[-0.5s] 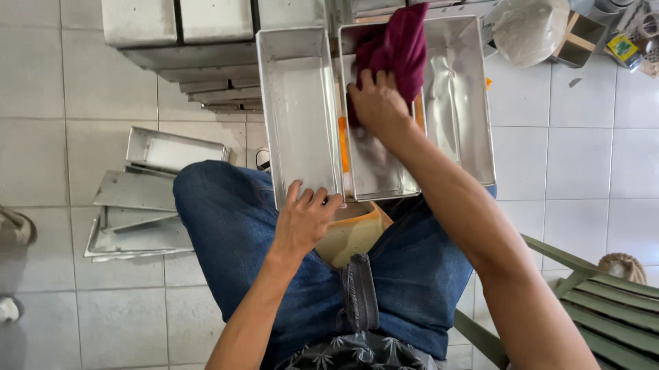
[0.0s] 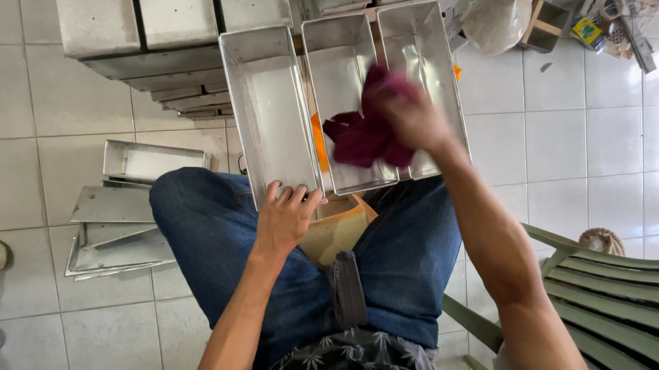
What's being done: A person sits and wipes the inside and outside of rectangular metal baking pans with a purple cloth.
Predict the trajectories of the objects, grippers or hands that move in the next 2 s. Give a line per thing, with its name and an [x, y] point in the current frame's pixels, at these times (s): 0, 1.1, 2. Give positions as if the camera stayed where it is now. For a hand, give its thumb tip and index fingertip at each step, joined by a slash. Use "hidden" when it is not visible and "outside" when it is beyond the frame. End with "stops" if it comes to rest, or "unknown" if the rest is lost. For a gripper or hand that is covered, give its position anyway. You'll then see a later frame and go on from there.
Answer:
purple cloth: [369, 125] [426, 139] [420, 146]
right hand: [391, 107]/[385, 101] [396, 145]/[417, 164] [420, 140]/[406, 136]

